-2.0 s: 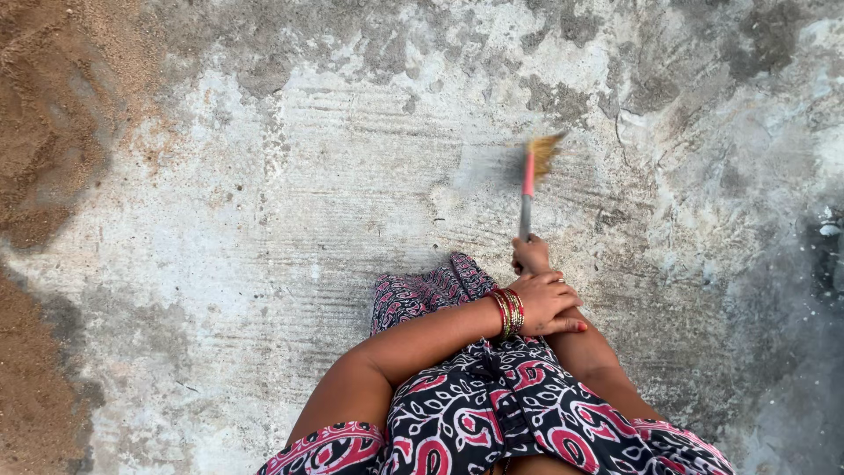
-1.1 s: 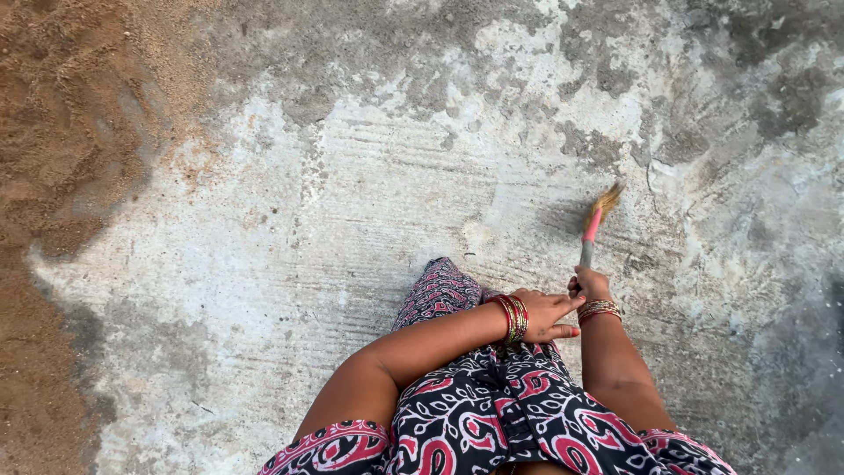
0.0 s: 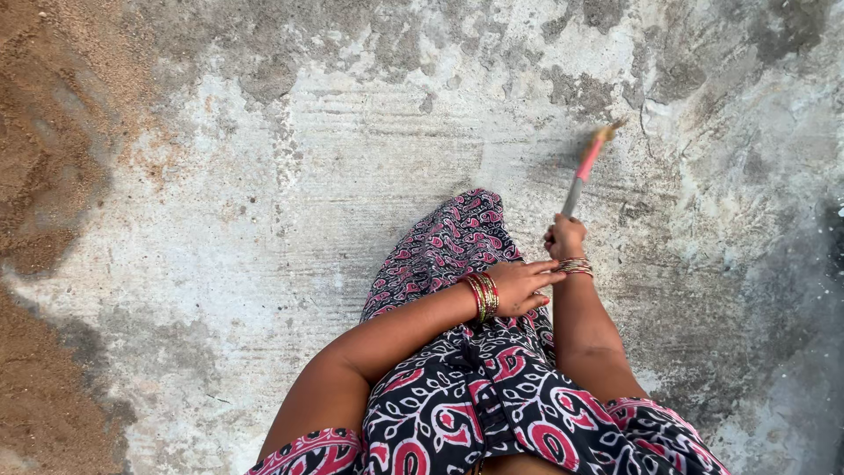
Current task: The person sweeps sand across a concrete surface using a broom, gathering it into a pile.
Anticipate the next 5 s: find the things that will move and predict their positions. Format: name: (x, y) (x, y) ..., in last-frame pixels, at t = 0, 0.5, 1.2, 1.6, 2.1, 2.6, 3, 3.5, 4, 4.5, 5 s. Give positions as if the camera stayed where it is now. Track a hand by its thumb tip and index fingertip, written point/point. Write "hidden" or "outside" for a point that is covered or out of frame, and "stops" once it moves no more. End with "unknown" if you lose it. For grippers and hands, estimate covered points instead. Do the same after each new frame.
grass broom with pink and silver handle: (582, 177) (478, 101) (554, 94) (532, 58) (606, 85) (479, 20) (599, 56) (361, 72) (540, 20) (376, 32) outside
left hand: (544, 302)/(562, 276) (585, 238)/(595, 218) (640, 181)/(645, 163) (644, 187)/(654, 165) (617, 179)/(622, 141) (583, 160)/(581, 121) (542, 160)/(542, 124) (466, 118)/(460, 93) (467, 147)/(461, 111) (454, 114)/(436, 63) (493, 69)/(513, 53)
right hand: (558, 212)/(558, 216) (521, 174)/(530, 160) (549, 154)/(554, 151) (571, 128)/(572, 126) (585, 129)/(584, 136) (546, 79)/(540, 83) (590, 95)/(589, 101) (428, 108)/(434, 101) (535, 67)/(542, 70) (435, 74)/(440, 67) (572, 2)/(581, 5)

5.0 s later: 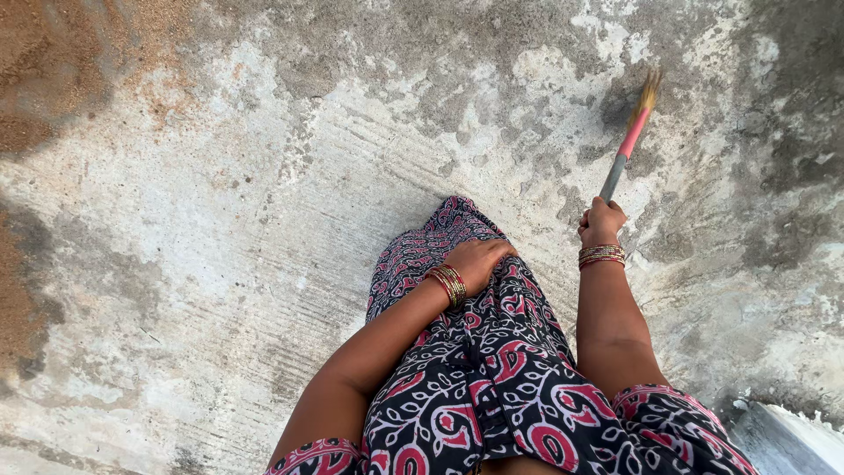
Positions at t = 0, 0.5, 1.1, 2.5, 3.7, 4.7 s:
grass broom with pink and silver handle: (624, 154) (444, 106) (572, 112) (346, 51) outside outside
left hand: (492, 259)/(516, 254) (524, 244)/(556, 216) (518, 237)/(552, 217) (431, 152)/(448, 138) (426, 97)/(439, 64) outside
right hand: (595, 197)/(604, 198) (489, 172)/(494, 164) (558, 153)/(558, 159) (388, 113)/(400, 101) (392, 55)/(405, 38) (399, 7)/outside

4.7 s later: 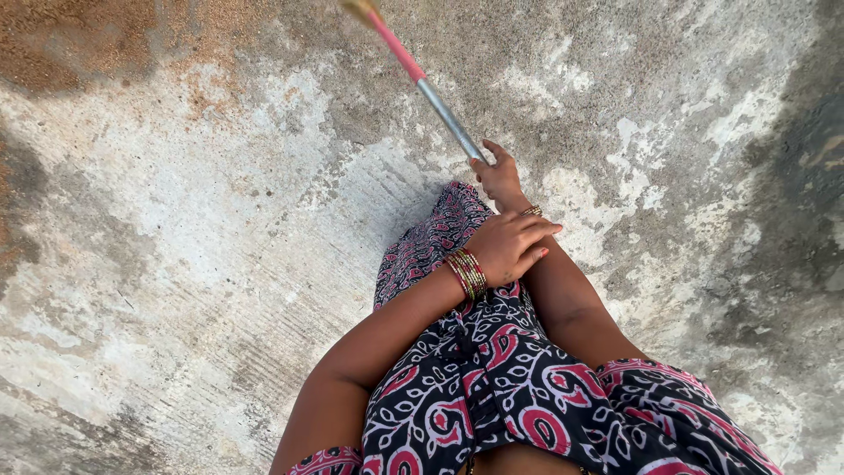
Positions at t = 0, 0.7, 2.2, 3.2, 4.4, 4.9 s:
grass broom with pink and silver handle: (419, 78) (529, 80) outside outside outside outside
left hand: (543, 252)/(559, 228) (558, 223)/(565, 183) (442, 151)/(457, 119) (436, 92)/(448, 57) outside outside
right hand: (470, 165)/(483, 146) (508, 146)/(518, 144) (414, 66)/(427, 62) (418, 31)/(424, 37) outside outside

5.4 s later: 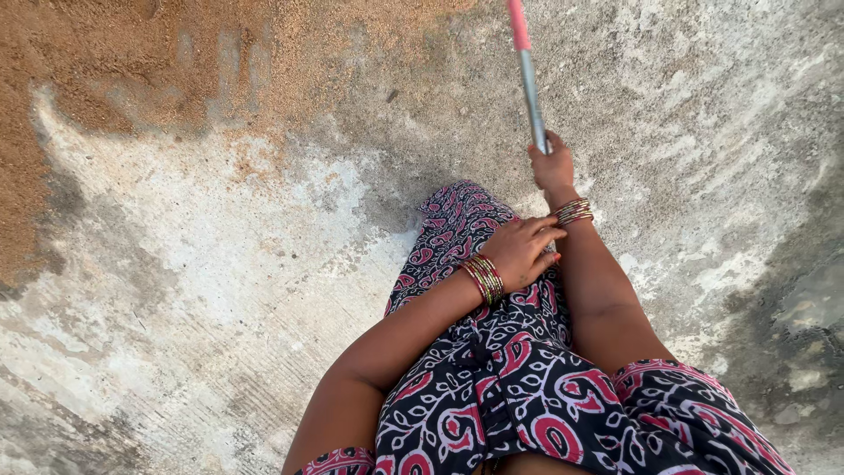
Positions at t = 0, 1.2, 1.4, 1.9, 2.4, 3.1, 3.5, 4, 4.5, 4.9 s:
grass broom with pink and silver handle: (524, 50) (540, 5) (510, 33) outside outside outside outside outside outside outside
left hand: (558, 257)/(563, 232) (491, 197)/(503, 163) (481, 183)/(488, 147) (473, 161)/(483, 131) (517, 155)/(530, 126) (642, 53)/(646, 33) (642, 32)/(643, 7) (637, 60)/(641, 53) (588, 73)/(585, 45) (584, 109)/(582, 83)
right hand: (530, 148)/(547, 131) (516, 98)/(539, 84) (504, 102)/(515, 101) (456, 105)/(470, 79) (547, 38)/(552, 46) outside outside outside (495, 63)/(503, 42) (528, 65)/(544, 44)

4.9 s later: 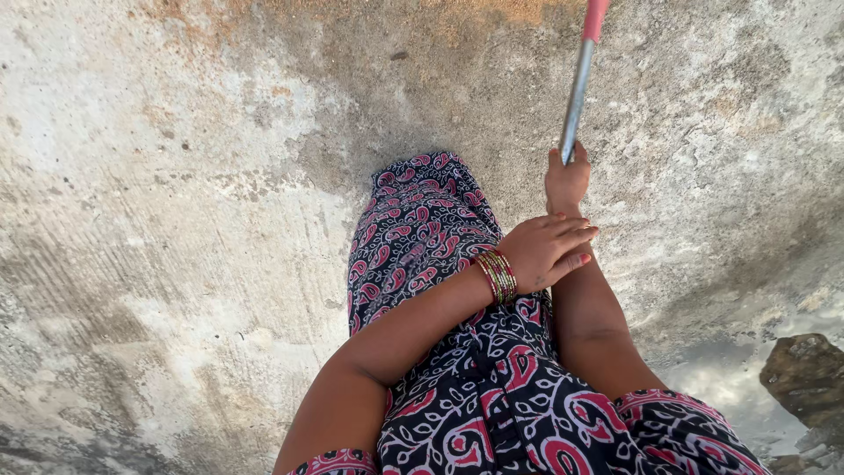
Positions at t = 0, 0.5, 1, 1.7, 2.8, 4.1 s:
grass broom with pink and silver handle: (589, 40) (502, 45) (502, 114) (451, 140) (508, 46) (439, 151)
left hand: (588, 260)/(596, 229) (552, 281)/(560, 248) (525, 296)/(534, 266) (505, 296)/(508, 267) (678, 218)/(667, 172) (595, 210)/(583, 185)
right hand: (550, 151)/(571, 139) (513, 154)/(534, 135) (486, 186)/(488, 190) (440, 206)/(443, 212) (564, 133)/(566, 122) (548, 187)/(538, 173)

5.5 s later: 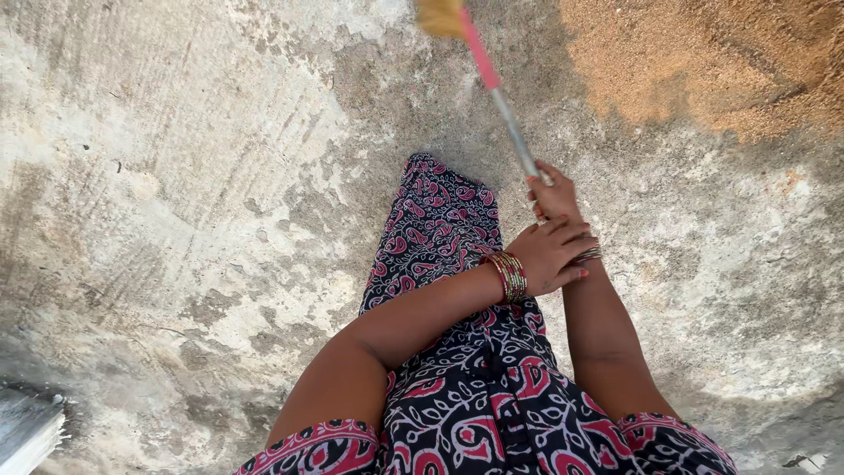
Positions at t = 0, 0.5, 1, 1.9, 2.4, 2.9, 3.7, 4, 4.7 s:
grass broom with pink and silver handle: (494, 88) (475, 26) (516, 6) outside outside outside outside outside outside
left hand: (583, 275)/(592, 240) (557, 226)/(561, 193) (549, 203)/(552, 175) (594, 96)/(592, 70) (615, 102)/(610, 64) (621, 71)/(616, 39) (603, 78)/(606, 50) (581, 56)/(580, 40) (545, 30)/(554, 5)
right hand: (530, 179)/(536, 163) (485, 147)/(502, 123) (527, 109)/(538, 98) (480, 52)/(497, 33) (567, 54)/(571, 53) (508, 41)/(523, 28) (518, 26)/(537, 5) (418, 98)/(425, 70) (465, 17)/outside

